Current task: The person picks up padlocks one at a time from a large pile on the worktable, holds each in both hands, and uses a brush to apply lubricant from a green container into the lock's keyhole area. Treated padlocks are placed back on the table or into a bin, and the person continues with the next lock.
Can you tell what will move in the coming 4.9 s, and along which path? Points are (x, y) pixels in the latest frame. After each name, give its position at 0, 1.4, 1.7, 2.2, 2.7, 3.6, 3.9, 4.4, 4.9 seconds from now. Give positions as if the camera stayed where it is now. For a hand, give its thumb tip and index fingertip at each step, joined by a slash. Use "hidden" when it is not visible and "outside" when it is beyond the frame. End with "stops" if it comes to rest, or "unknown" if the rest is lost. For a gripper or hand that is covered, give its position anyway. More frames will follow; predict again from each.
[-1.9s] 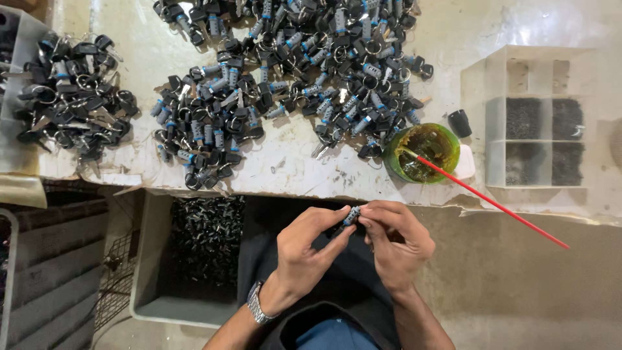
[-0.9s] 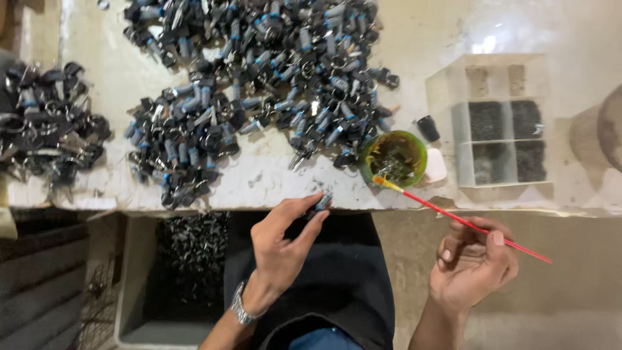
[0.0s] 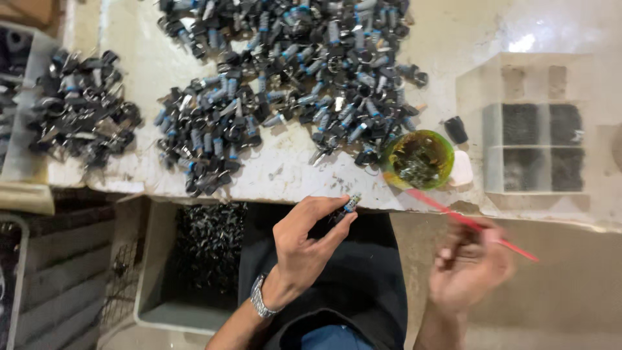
red-handled brush: (461, 218) (482, 201) (482, 201) (482, 201) (482, 201) (460, 229) (472, 232) (476, 207) (478, 207)
grey-blue lock cylinder with keys: hidden hidden (322, 209) (346, 223) (362, 221) (353, 210) (348, 212) (259, 217) hidden
grey-blue lock cylinder with keys: hidden (298, 159) (298, 159) (298, 159) (298, 159) (298, 159) (298, 159) (298, 159) (316, 183)
left hand: (351, 217)/(342, 199) (280, 166)/(282, 145) (323, 211)/(321, 196) (339, 230)/(343, 223) (359, 238)/(364, 208) (354, 221)/(349, 199) (350, 223)/(343, 200) (266, 227)/(259, 210) (301, 170)/(300, 152)
right hand: (497, 235)/(475, 224) (363, 230)/(363, 222) (364, 231)/(365, 223) (359, 227)/(364, 219) (468, 212)/(448, 217) (512, 243)/(482, 239) (515, 251)/(487, 244) (472, 205)/(464, 200) (347, 217)/(355, 187)

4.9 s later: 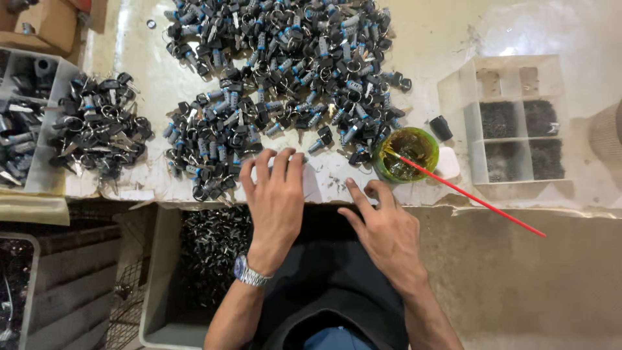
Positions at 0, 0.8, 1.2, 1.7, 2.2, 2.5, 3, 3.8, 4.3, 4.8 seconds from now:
red-handled brush: (465, 192) (465, 192) (465, 192) (465, 192) (491, 203) (489, 207) (449, 225) (459, 188) (466, 189) (466, 189)
grey-blue lock cylinder with keys: (314, 181) (346, 220) (353, 224) (357, 224) (346, 210) (339, 210) (343, 206) (249, 220) hidden hidden
left hand: (300, 170)/(298, 153) (349, 238)/(347, 212) (352, 239)/(351, 210) (354, 239)/(353, 212) (345, 223)/(344, 198) (341, 220)/(338, 197) (346, 217)/(339, 194) (259, 227)/(248, 210) (250, 171)/(245, 157) (267, 193)/(275, 182)
right hand: (345, 213)/(351, 184) (357, 222)/(361, 217) (366, 226)/(370, 218) (370, 227)/(376, 219) (526, 221)/(506, 211) (526, 225)/(501, 219) (495, 237)/(470, 233) (475, 201)/(468, 192) (349, 209)/(352, 189) (358, 198)/(358, 190)

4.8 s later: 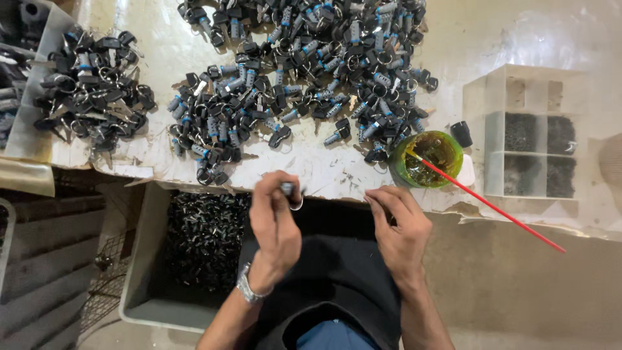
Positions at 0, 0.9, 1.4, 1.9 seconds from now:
red-handled brush: (485, 200) (485, 200) (508, 222) (447, 230)
grey-blue lock cylinder with keys: (289, 191) (364, 218) (355, 206) (363, 207)
left hand: (280, 185)/(290, 174) (359, 225)/(361, 209) (351, 215)/(349, 193) (361, 219)/(358, 198)
right hand: (372, 199)/(373, 190) (372, 222)/(381, 215) (534, 239)/(512, 225) (477, 241)/(462, 232)

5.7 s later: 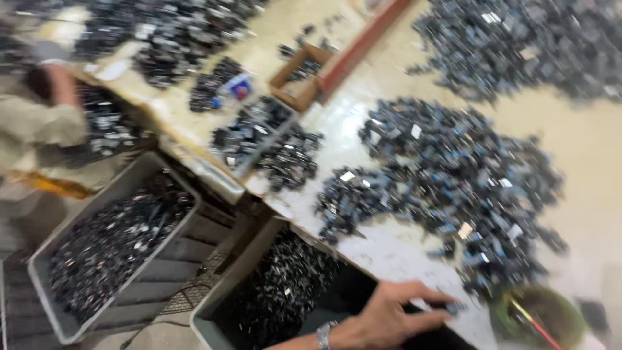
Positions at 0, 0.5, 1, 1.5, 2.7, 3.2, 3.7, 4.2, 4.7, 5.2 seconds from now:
red-handled brush: (536, 329) outside outside outside outside outside outside outside outside outside
grey-blue lock cylinder with keys: (451, 307) (440, 298) (436, 307) hidden hidden hidden hidden hidden hidden hidden
grey-blue lock cylinder with keys: hidden hidden hidden hidden (446, 326) (451, 330) (441, 304) (443, 304) (375, 279) hidden
left hand: (442, 320)/(446, 306) (436, 310)/(434, 289) (428, 317)/(426, 296) (339, 235)/(344, 215) (437, 337)/(441, 316) (436, 338)/(442, 322) (436, 316)/(437, 295) (438, 316)/(440, 295) (379, 289)/(377, 273) (353, 243)/(350, 233)
right hand: (588, 340)/(574, 326) outside outside outside (454, 337)/(460, 331) outside outside outside outside (441, 339)/(457, 321)

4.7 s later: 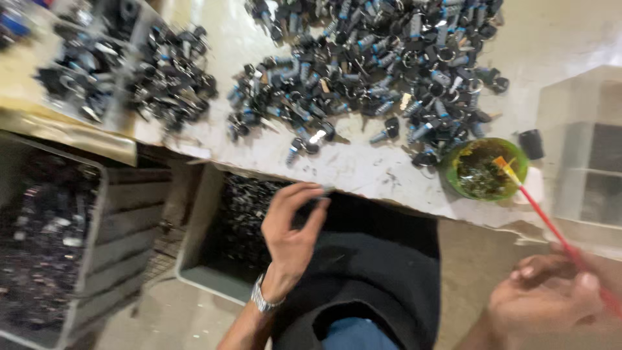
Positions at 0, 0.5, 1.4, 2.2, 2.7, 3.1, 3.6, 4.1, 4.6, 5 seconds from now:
red-handled brush: (561, 239) (543, 230) (543, 230) (505, 186) (493, 249) (530, 263) (560, 253) stops
grey-blue lock cylinder with keys: (294, 151) (288, 153) (402, 216) (382, 205) (378, 207) (378, 212) hidden hidden hidden hidden
grey-blue lock cylinder with keys: hidden hidden hidden hidden hidden hidden hidden (307, 140) (391, 211) (395, 217)
left hand: (329, 201)/(321, 187) (288, 162)/(279, 153) (395, 235)/(392, 215) (381, 219)/(380, 196) (377, 220)/(374, 200) (374, 223)/(370, 204) (301, 169)/(307, 140) (305, 161)/(315, 142) (388, 227)/(386, 204) (390, 232)/(389, 215)
right hand: (588, 263)/(558, 246) (399, 222)/(412, 201) (414, 214)/(419, 208) (518, 173)/(515, 174) (516, 258)/(491, 245) (546, 274)/(525, 256) (429, 212)/(442, 203) (400, 216)/(410, 178) (413, 216)/(413, 205) (405, 218)/(412, 212)

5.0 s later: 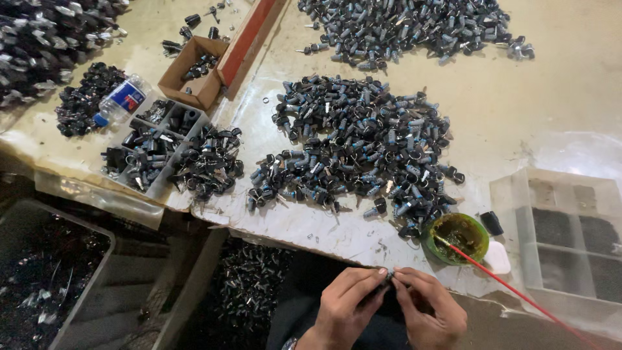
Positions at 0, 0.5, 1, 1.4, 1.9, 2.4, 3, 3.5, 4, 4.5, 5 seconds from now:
red-handled brush: (512, 289) (512, 289) (529, 294) (469, 292) (522, 297) (512, 288) stops
grey-blue lock cylinder with keys: (388, 277) (383, 274) (361, 249) (387, 264) (357, 260) hidden hidden hidden hidden hidden hidden
grey-blue lock cylinder with keys: hidden hidden hidden hidden hidden hidden (294, 218) (379, 264) (377, 270) (389, 275) (376, 271)
left hand: (384, 290)/(382, 271) (380, 284)/(380, 264) (364, 259)/(359, 241) (385, 275)/(380, 255) (353, 268)/(348, 251) (304, 210)/(309, 186) (300, 221)/(291, 209) (372, 273)/(369, 256) (368, 286)/(365, 267) (374, 279)/(382, 266) (372, 282)/(373, 264)
right hand: (397, 282)/(402, 275) (435, 291)/(437, 287) (549, 318)/(531, 307) (492, 311)/(479, 300) (548, 324)/(528, 310) (452, 283)/(453, 276) (386, 280)/(393, 257) (392, 276)/(395, 268) (391, 274)/(397, 268) (394, 280)/(390, 270) (489, 318)/(502, 295)

